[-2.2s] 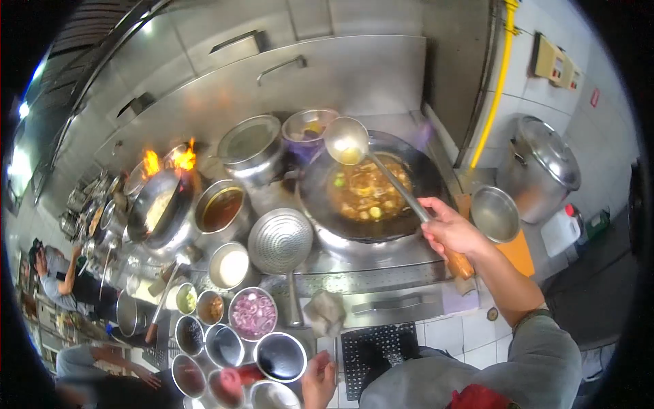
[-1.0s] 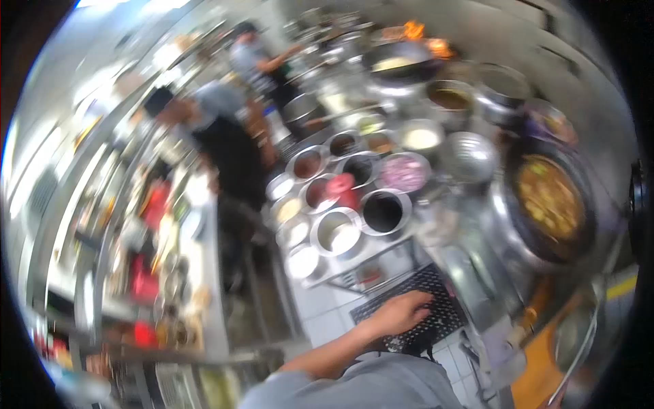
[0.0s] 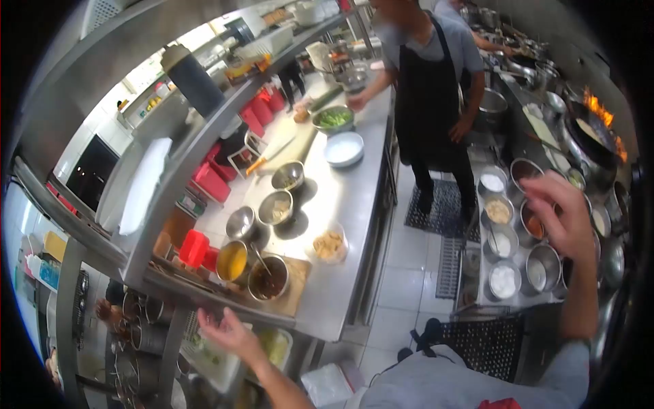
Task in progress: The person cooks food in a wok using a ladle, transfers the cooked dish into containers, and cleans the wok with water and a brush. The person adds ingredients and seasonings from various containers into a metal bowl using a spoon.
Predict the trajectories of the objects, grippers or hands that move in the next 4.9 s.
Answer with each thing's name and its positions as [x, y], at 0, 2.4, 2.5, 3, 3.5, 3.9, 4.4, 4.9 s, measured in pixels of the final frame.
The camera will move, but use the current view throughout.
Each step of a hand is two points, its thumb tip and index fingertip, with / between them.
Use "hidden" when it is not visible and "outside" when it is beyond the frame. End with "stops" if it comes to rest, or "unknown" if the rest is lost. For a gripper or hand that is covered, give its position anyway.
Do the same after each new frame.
crumpled off-white cloth: [583, 307] [583, 307] [583, 307] [583, 308] [599, 321] hidden [600, 343] hidden

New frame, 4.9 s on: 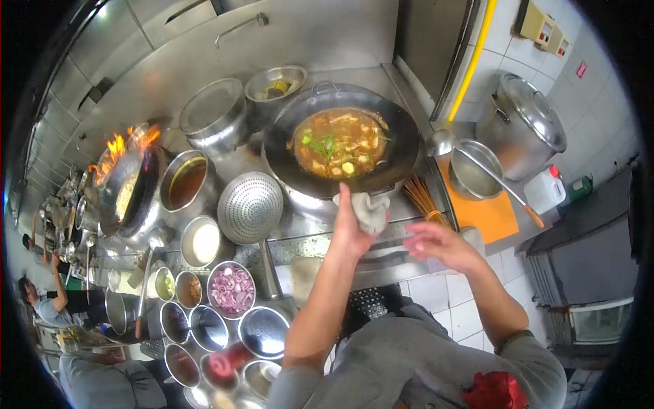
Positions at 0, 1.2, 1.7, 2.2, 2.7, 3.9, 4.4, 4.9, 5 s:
black two-handled wok: [341, 142] [286, 359] outside outside outside outside outside stops
metal ladle with wooden handle: [488, 172] [462, 128] outside outside outside outside outside hidden hidden
crumpled off-white cloth: [368, 212] outside outside outside outside outside outside outside outside
left hand: [344, 185]/[371, 190] outside/[394, 408] outside outside outside outside outside outside outside
right hand: [417, 250]/[408, 230] [486, 173]/[478, 165] outside outside outside outside unknown

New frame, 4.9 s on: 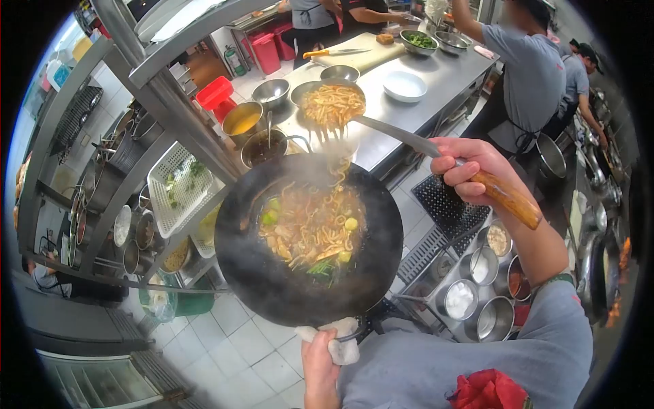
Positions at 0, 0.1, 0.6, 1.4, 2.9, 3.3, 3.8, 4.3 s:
black two-handled wok: [309, 237] [309, 237] [316, 232] [327, 212] [260, 353] [248, 365] [285, 302] [305, 255]
metal ladle with wooden handle: [407, 138] [403, 137] [398, 152] [407, 158] [322, 382] [295, 392] [349, 306] [385, 170]
crumpled off-white cloth: [338, 340] [340, 340] [350, 337] [374, 306] [326, 405] outside [322, 383] [336, 355]
left hand: [329, 333]/[329, 324] [330, 332]/[330, 325] [333, 328]/[338, 323] [356, 299]/[364, 290] [317, 399]/[313, 393] outside/[299, 405] [312, 376]/[315, 368] [321, 347]/[330, 340]
right hand: [445, 147]/[437, 146] [437, 147]/[428, 145] [419, 176]/[409, 158] [446, 193]/[428, 160] [347, 399]/[338, 383] [335, 405]/[320, 395] [397, 330]/[381, 313] [410, 195]/[402, 180]

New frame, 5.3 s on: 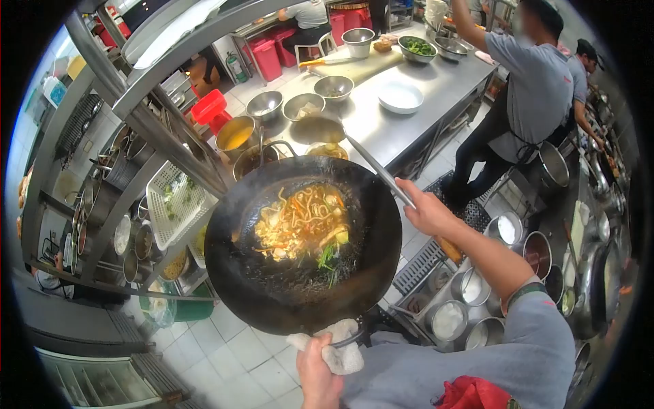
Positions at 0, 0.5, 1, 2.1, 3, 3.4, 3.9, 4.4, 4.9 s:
black two-handled wok: [304, 243] [291, 286] [283, 299] [270, 311] [277, 296] [287, 282] [291, 280] [286, 283] [277, 288]
metal ladle with wooden handle: [383, 174] [377, 174] [361, 269] [350, 328] [336, 312] [372, 187] [368, 180] [322, 251] [327, 269]
crumpled off-white cloth: [338, 347] [325, 384] [319, 383] [308, 383] [301, 379] [309, 378] [312, 381] [313, 378] [311, 375]
left hand: [322, 339]/[327, 332] [308, 378]/[314, 373] [308, 374]/[312, 372] [299, 373]/[304, 370] [290, 369]/[300, 365] [296, 370]/[305, 366] [299, 375]/[305, 370] [306, 373]/[307, 362] [304, 370]/[306, 360]
right hand: [410, 209]/[400, 179] [410, 212]/[399, 184] [408, 307]/[392, 277] [385, 367]/[376, 340] [383, 345]/[368, 323] [393, 222]/[389, 195] [401, 223]/[394, 194] [374, 278]/[351, 253] [383, 300]/[359, 275]

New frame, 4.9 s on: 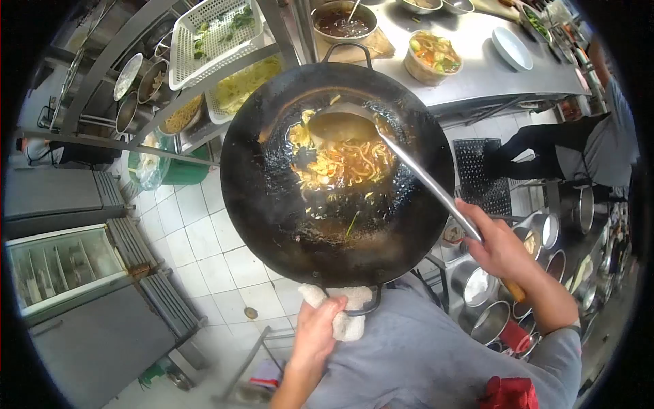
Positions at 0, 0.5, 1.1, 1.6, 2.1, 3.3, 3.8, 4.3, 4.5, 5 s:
black two-handled wok: [337, 175] [340, 174] [350, 165] [347, 166] [344, 169] [366, 163] [370, 158] [368, 162] [365, 164] [359, 167]
metal ladle with wooden handle: [421, 176] [403, 243] [498, 112] [471, 149] [440, 153] [507, 176] [517, 102] [522, 103] [515, 106] [515, 167]
crumpled off-white cloth: [345, 310] [347, 309] [354, 302] [352, 305] [345, 305] [357, 308] [364, 310] [351, 314] [333, 310] [313, 300]
left hand: [341, 301]/[342, 285] [340, 296]/[346, 288] [344, 290]/[352, 284] [345, 295]/[344, 281] [339, 293]/[341, 284] [348, 292]/[355, 285] [351, 296]/[356, 287] [336, 302]/[338, 287] [323, 296]/[328, 285] [308, 285]/[313, 277]
right hand: [473, 245]/[461, 203] [458, 304]/[441, 272] [508, 175]/[514, 141] [501, 220]/[497, 179] [477, 228]/[470, 186] [536, 238]/[523, 208] [525, 149]/[521, 124] [525, 149]/[522, 126] [514, 153]/[514, 130] [513, 218]/[516, 190]

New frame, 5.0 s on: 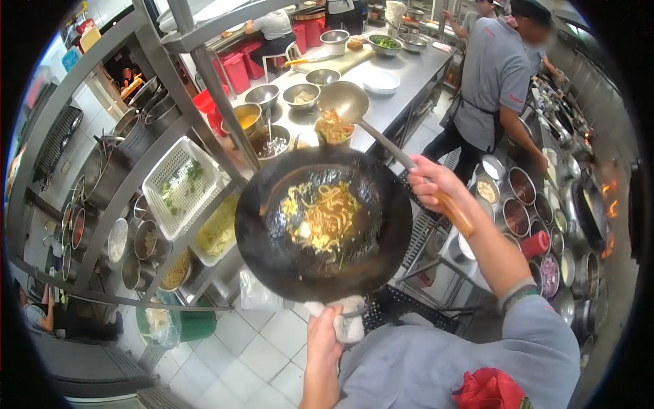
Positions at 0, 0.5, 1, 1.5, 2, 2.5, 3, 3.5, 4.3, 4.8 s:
black two-handled wok: [323, 223] [337, 217] [437, 226] [571, 329] [557, 344] [547, 340] stops
metal ladle with wooden handle: [393, 150] [412, 227] [475, 309] [579, 374] [597, 350] [597, 329] [590, 291] [588, 327] [570, 350] [590, 289]
crumpled off-white cloth: [346, 318] [341, 325] [420, 350] [548, 370] [543, 347] [535, 337] [516, 288] stops
left hand: [336, 308]/[337, 303] [337, 316]/[339, 305] [428, 338]/[436, 331] [557, 363]/[555, 367] [552, 342]/[548, 347] [545, 336]/[538, 339] [517, 298]/[517, 289] [478, 316]/[473, 316] [450, 311]/[448, 311] [410, 273]/[405, 274]
right hand: [414, 172]/[407, 160] [433, 282]/[432, 250] [502, 368]/[492, 344] unknown

